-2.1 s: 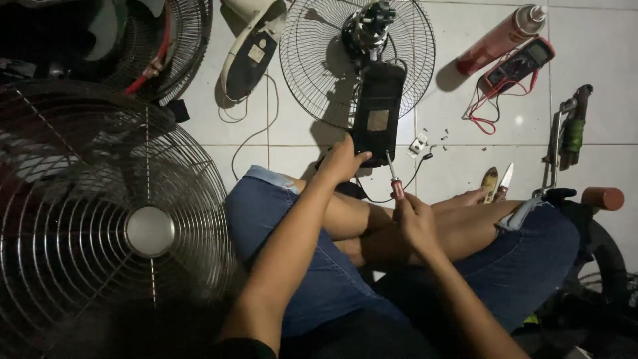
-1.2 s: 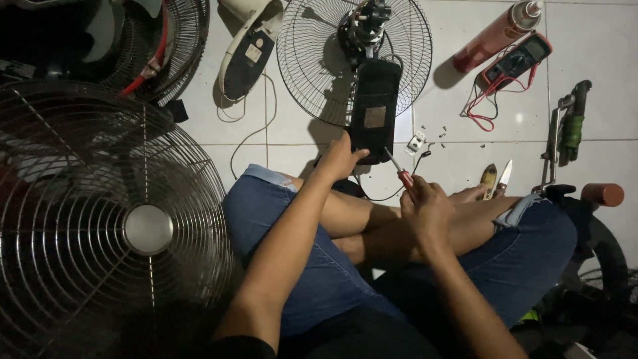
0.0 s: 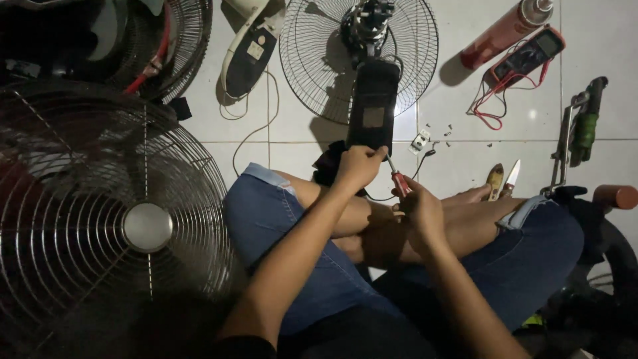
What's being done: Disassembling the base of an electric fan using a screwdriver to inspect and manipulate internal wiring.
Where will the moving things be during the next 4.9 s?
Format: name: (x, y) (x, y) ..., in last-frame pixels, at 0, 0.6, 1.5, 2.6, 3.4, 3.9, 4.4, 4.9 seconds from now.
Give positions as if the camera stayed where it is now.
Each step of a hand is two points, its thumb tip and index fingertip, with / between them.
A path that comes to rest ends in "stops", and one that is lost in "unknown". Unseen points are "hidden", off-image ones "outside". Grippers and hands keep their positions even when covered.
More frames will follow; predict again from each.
red-handled screwdriver: (400, 183) (395, 184) (384, 187) (398, 187) (394, 187) (393, 192) (444, 204) (538, 190)
left hand: (385, 152)/(379, 165) (383, 149)/(387, 156) (380, 154)/(391, 156) (380, 148)/(392, 157) (386, 154)/(391, 159) (384, 154)/(392, 159) (402, 174)/(405, 175) (446, 153)/(440, 154)
right hand: (406, 189)/(407, 178) (400, 193)/(396, 183) (385, 197)/(383, 200) (402, 191)/(402, 190) (406, 189)/(394, 190) (387, 206)/(398, 189) (443, 222)/(456, 204) (535, 214)/(551, 197)

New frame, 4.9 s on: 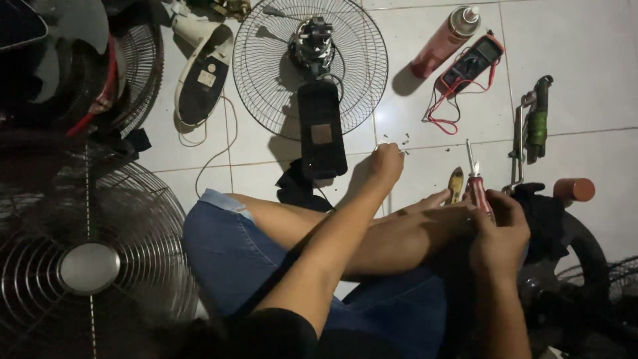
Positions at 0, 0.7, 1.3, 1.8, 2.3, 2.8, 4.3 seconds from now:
red-handled screwdriver: (477, 186) (322, 202) (307, 194) (308, 191) (313, 191) (308, 194) (314, 191)
left hand: (400, 153)/(396, 155) (296, 172)/(287, 156) stops
right hand: (474, 210)/(489, 192) (328, 213)/(328, 199) (310, 205)/(314, 189) (309, 204)/(309, 188) (318, 199)/(323, 189) (314, 198)/(308, 201) (321, 198)/(325, 184)

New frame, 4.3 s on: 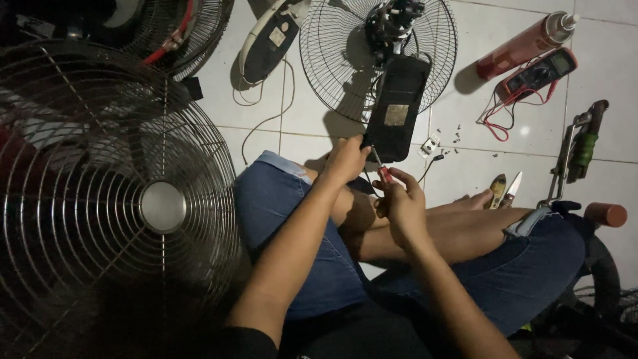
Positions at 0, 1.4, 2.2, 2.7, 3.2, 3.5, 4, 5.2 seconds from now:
right hand: (395, 183)/(394, 171) (384, 178)/(375, 183) (383, 182)/(374, 188) (394, 172)/(389, 178) (390, 176)/(381, 182) (391, 178)/(379, 182) (390, 177)/(378, 180) (390, 171)/(381, 175)

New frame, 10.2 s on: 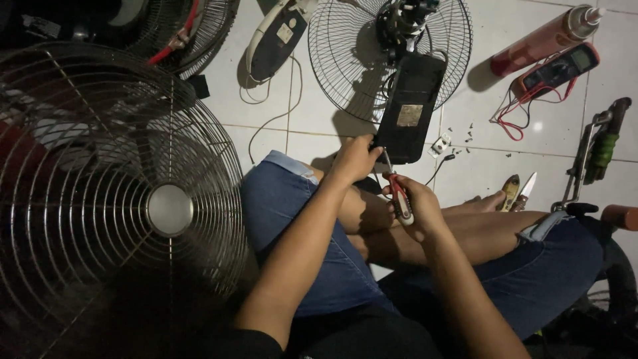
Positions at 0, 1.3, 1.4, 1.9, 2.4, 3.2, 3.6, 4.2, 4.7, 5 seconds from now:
red-handled screwdriver: (397, 187) (393, 190) (390, 190) (388, 187) (386, 190) (533, 179) (536, 180) (528, 178) (527, 179) (533, 179)
left hand: (379, 150)/(369, 140) (380, 148)/(369, 139) (377, 148)/(366, 139) (376, 149)/(366, 140) (376, 153)/(366, 141) (377, 146)/(374, 147) (375, 143)/(372, 144) (379, 142)/(368, 148) (364, 140)/(359, 145) (367, 175)/(364, 176)
right hand: (400, 175)/(390, 179) (388, 175)/(388, 186) (386, 174)/(388, 186) (391, 173)/(389, 176) (378, 173)/(376, 174) (537, 160)/(525, 161) (538, 163)/(530, 159) (531, 160)/(524, 157) (530, 162)/(524, 159) (535, 164)/(529, 159)

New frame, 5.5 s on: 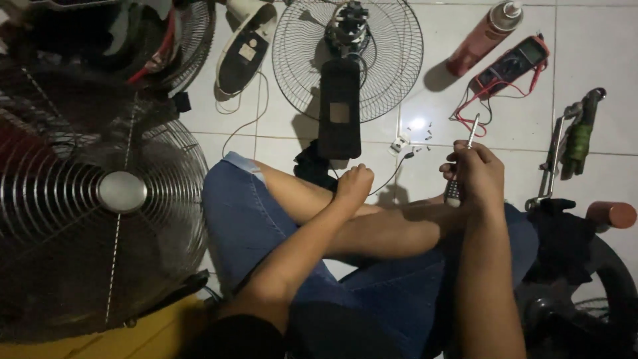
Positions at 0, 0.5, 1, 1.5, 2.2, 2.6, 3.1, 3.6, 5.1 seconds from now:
black fan base cover with label: (340, 110) (340, 110) (340, 110) (340, 110) (340, 110) (340, 110) (340, 110) (339, 109) (306, 140)
left hand: (361, 176)/(362, 176) (388, 151)/(390, 150) (416, 139)/(414, 141) (332, 161)/(325, 154) (337, 171)/(334, 152) (337, 168)/(331, 156) (335, 166)/(333, 161) (345, 154)/(326, 138) (293, 138)/(292, 127)

